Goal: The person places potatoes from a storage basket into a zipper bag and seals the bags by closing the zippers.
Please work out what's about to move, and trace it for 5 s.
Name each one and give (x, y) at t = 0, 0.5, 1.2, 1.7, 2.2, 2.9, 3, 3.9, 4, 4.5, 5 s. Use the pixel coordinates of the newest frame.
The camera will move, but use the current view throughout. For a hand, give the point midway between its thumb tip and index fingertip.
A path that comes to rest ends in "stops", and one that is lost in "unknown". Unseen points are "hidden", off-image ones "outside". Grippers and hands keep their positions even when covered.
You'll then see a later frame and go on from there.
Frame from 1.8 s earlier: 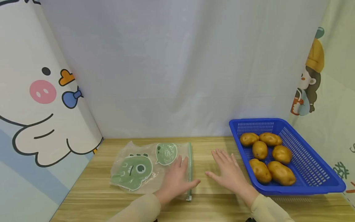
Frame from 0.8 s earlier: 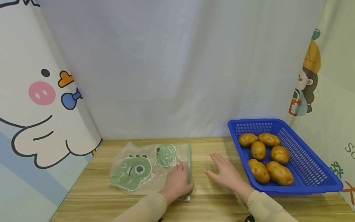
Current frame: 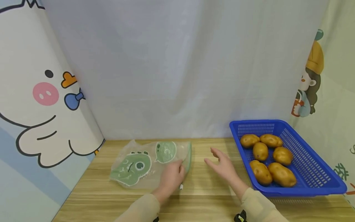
clear zipper bag with green dinosaur print: (152, 165) (153, 163) (160, 161) (163, 160) (170, 150) (174, 134) (174, 137) (176, 152) stops
left hand: (180, 164) (177, 157) (179, 158) (176, 154) (160, 144) (151, 136) (154, 136) (166, 139) stops
right hand: (204, 151) (198, 154) (193, 153) (194, 152) (199, 150) (206, 141) (207, 140) (216, 132) (224, 126) (243, 120) (246, 129)

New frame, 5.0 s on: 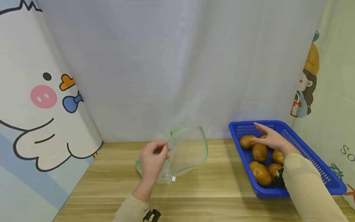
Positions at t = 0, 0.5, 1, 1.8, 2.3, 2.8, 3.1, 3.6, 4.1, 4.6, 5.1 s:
small oval potato: (260, 152) (260, 152) (256, 153) (250, 152) (250, 146) (241, 134) (224, 138) (200, 147) (190, 154) (172, 168) (172, 168)
right hand: (246, 130) (245, 138) (244, 145) (239, 145) (237, 137) (230, 126) (216, 132) (190, 144) (181, 151) (184, 151) (220, 137)

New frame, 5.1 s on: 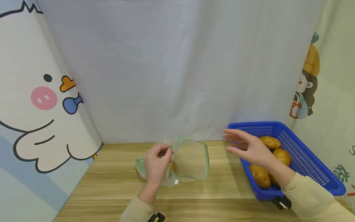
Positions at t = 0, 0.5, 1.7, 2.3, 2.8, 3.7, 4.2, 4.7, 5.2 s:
knobbly oblong potato: (260, 176) (260, 176) (260, 176) (260, 177) (259, 169) (233, 154) (202, 163) (188, 157) (178, 170)
right hand: (220, 138) (249, 146) (247, 172) (248, 174) (247, 166) (227, 154) (198, 164) (185, 159) (183, 159)

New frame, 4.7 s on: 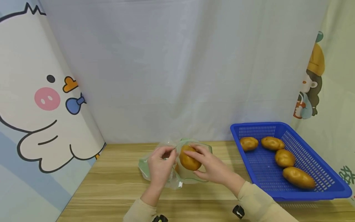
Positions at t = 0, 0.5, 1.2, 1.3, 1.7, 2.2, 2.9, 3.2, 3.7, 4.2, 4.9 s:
knobbly oblong potato: (190, 158) (181, 170) stops
large long potato: (299, 178) (299, 178) (299, 178) (299, 178) (299, 178) (299, 178) (296, 178) (295, 179) (294, 180) (292, 173) (266, 165)
right hand: (186, 159) (184, 159) (227, 154) (234, 153) (263, 154) (276, 162) (276, 168) unknown

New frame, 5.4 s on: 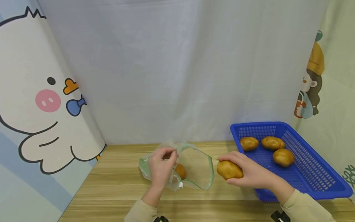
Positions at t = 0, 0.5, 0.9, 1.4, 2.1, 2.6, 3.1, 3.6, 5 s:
large long potato: (231, 171) (199, 167) (192, 161) (188, 163) (188, 170) stops
roundish potato: (283, 158) (283, 158) (283, 158) (283, 158) (283, 158) (283, 158) (283, 158) (283, 158) (271, 157)
left hand: (174, 149) (176, 147) (176, 146) stops
right hand: (217, 166) (189, 165) (183, 159) (181, 158) (198, 150) (235, 134) (258, 127) (264, 131) (256, 151)

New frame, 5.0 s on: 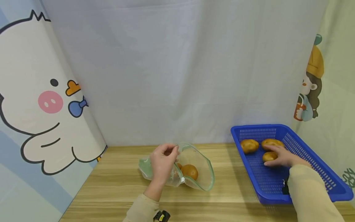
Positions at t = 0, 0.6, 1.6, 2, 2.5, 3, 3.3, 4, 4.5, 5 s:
roundish potato: (272, 158) (266, 161) (248, 140) (226, 149) (200, 164) (189, 160) (187, 156) (183, 158) stops
left hand: (176, 145) (176, 145) (176, 144) (176, 144) (177, 143) (175, 141) (174, 139) (171, 136) (173, 137) (174, 139)
right hand: (257, 153) (252, 158) (235, 139) (215, 149) (192, 166) (183, 162) (182, 159) (182, 156) (210, 133) (234, 125)

